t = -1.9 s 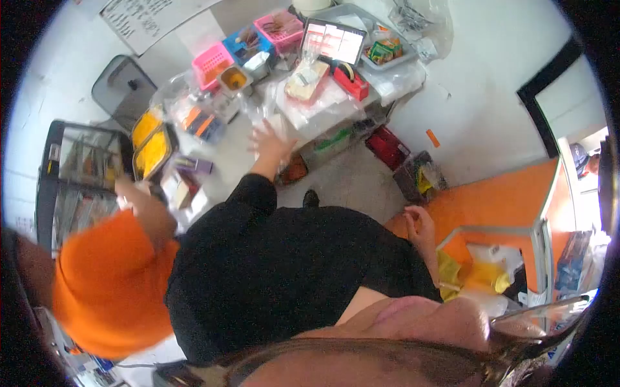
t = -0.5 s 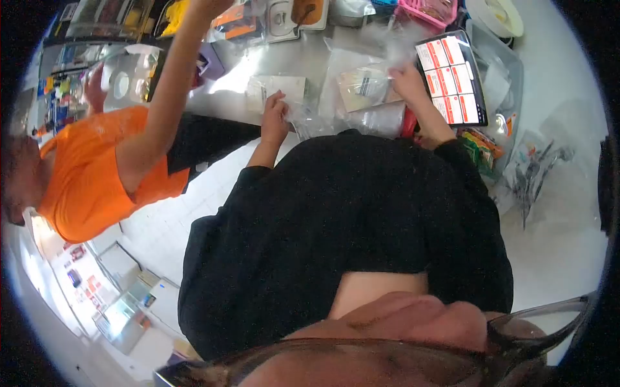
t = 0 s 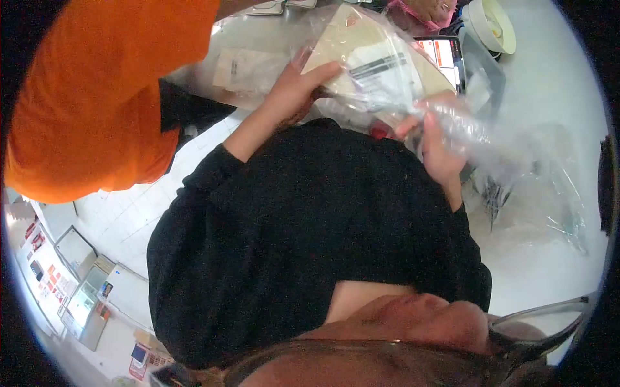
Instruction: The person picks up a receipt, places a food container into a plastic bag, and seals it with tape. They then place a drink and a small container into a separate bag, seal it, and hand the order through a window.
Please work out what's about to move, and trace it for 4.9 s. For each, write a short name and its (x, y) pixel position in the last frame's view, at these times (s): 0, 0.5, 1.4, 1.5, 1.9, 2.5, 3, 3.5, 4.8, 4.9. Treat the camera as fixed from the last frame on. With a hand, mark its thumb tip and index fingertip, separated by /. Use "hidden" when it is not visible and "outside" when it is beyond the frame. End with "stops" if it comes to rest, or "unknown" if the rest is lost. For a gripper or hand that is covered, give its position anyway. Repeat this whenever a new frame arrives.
bagged beige food box with red sides: (373, 68) (399, 86) (365, 71) stops
left hand: (339, 65)/(332, 47) (361, 83)/(348, 50) (265, 91)/(263, 74) (268, 92)/(264, 74) (262, 87)/(267, 70) (348, 240)/(359, 238) (338, 315)/(347, 315) (333, 317)/(337, 320) (345, 293)/(351, 292) (342, 287)/(349, 286)
right hand: (427, 113)/(420, 107) (419, 139)/(415, 127) (383, 106)/(397, 94) (379, 111)/(392, 101) (350, 160)/(362, 151) (265, 378)/(271, 372) (280, 376)/(276, 380) (278, 370)/(286, 374) stops

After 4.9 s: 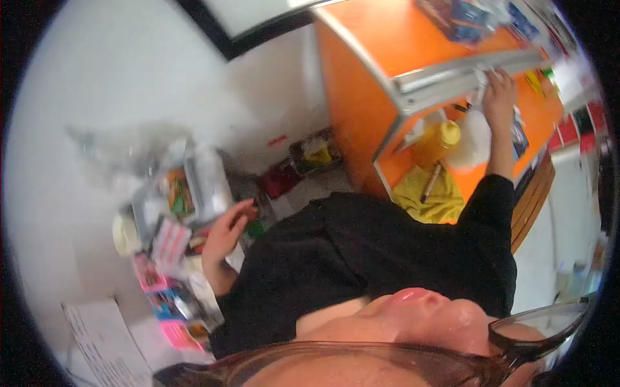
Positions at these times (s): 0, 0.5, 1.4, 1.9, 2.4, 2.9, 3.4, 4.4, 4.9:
left hand: (247, 217)/(252, 202) (249, 246)/(251, 236) (242, 310)/(232, 319) (243, 310)/(233, 318) (245, 309)/(233, 318) (195, 285)/(174, 293) (215, 279)/(210, 273) stops
right hand: (492, 85)/(491, 69) (420, 78)/(415, 64) (208, 228)/(212, 230) (212, 226)/(214, 222) (216, 210)/(218, 208) (180, 234)/(179, 235) (173, 236)/(171, 238) (173, 232)/(170, 233) (176, 262)/(175, 264)

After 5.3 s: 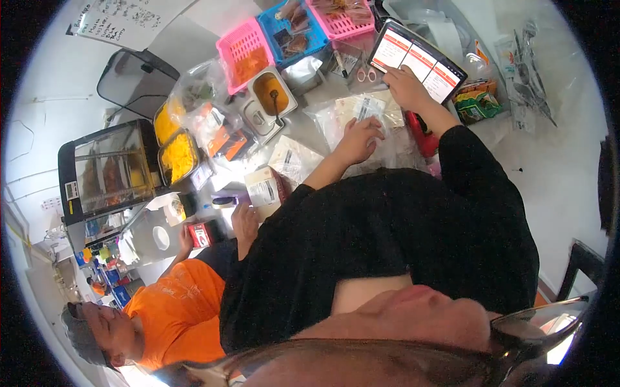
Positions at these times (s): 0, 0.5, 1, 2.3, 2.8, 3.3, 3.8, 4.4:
left hand: (373, 144)/(381, 139) (346, 117)/(359, 106) (468, 228)/(483, 238) (493, 328)/(499, 335) stops
right hand: (392, 84)/(387, 79) (478, 264)/(487, 264) (444, 358)/(443, 361) (447, 356)/(448, 359) stops

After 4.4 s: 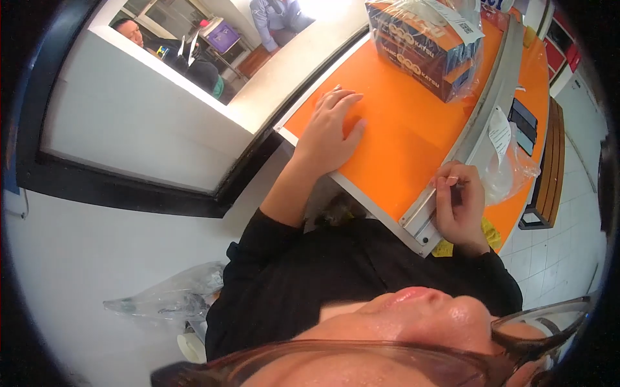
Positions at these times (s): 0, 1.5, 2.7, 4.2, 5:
white printed receipt: hidden hidden (239, 342) (337, 363) (340, 363)
left hand: (359, 122)/(358, 97) (350, 19)/(333, 7) (239, 347)/(239, 341) (343, 375)/(348, 369) (357, 376)/(366, 372)
right hand: (441, 179)/(443, 176) (443, 179)/(444, 177) (264, 318)/(254, 321) (311, 363)/(310, 364) (319, 363)/(317, 363)

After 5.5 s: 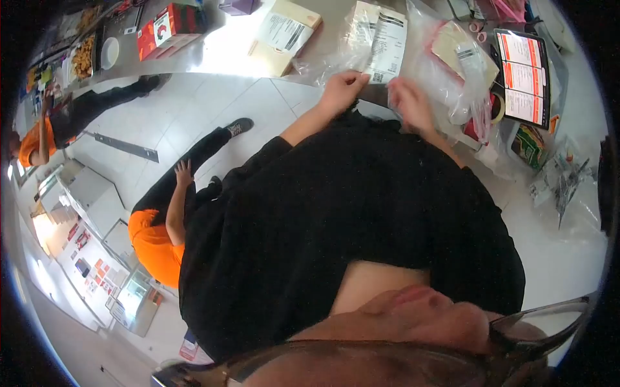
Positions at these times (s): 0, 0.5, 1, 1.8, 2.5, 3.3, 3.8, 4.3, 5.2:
bagged beige food box with green sides: (373, 41) (377, 41) (372, 31) (433, 376) (430, 355) hidden hidden hidden hidden
white printed receipt: (387, 46) (386, 45) (392, 24) (421, 373) hidden hidden hidden hidden hidden
left hand: (366, 78)/(365, 85) (356, 74)/(349, 77) (354, 59)/(364, 57) (485, 272)/(483, 251) (422, 336)/(429, 328) (480, 111)/(494, 93) (457, 92)/(462, 90) (473, 89)/(481, 89) (498, 162)/(496, 148)
right hand: (396, 80)/(389, 85) (371, 75)/(376, 82) (363, 49)/(372, 42) outside (431, 363)/(430, 359) (550, 260)/(554, 240) unknown

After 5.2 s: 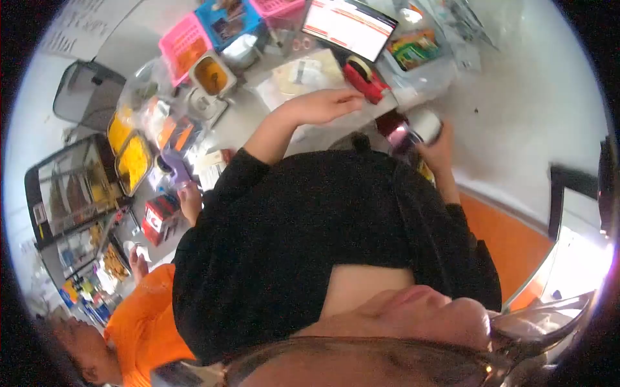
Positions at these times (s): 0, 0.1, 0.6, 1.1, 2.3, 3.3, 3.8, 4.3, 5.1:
small drink can with silver lid: (419, 129) (403, 109) (388, 83) (372, 101) (332, 93) (254, 113) (267, 97) stops
left hand: (359, 108)/(360, 100) (392, 102)/(389, 95) (380, 61)/(390, 68) (376, 76)/(377, 85) (341, 94)/(319, 80) (267, 113)/(232, 112) (276, 77)/(253, 62) (274, 85)/(251, 71) (281, 84)/(260, 70)
right hand: (411, 140)/(436, 117) (396, 130)/(424, 87) (392, 107)/(407, 69) (383, 93)/(390, 79) (345, 105)/(348, 102) (447, 59)/(446, 53) (391, 2)/(393, 2) outside (377, 5)/(377, 2)

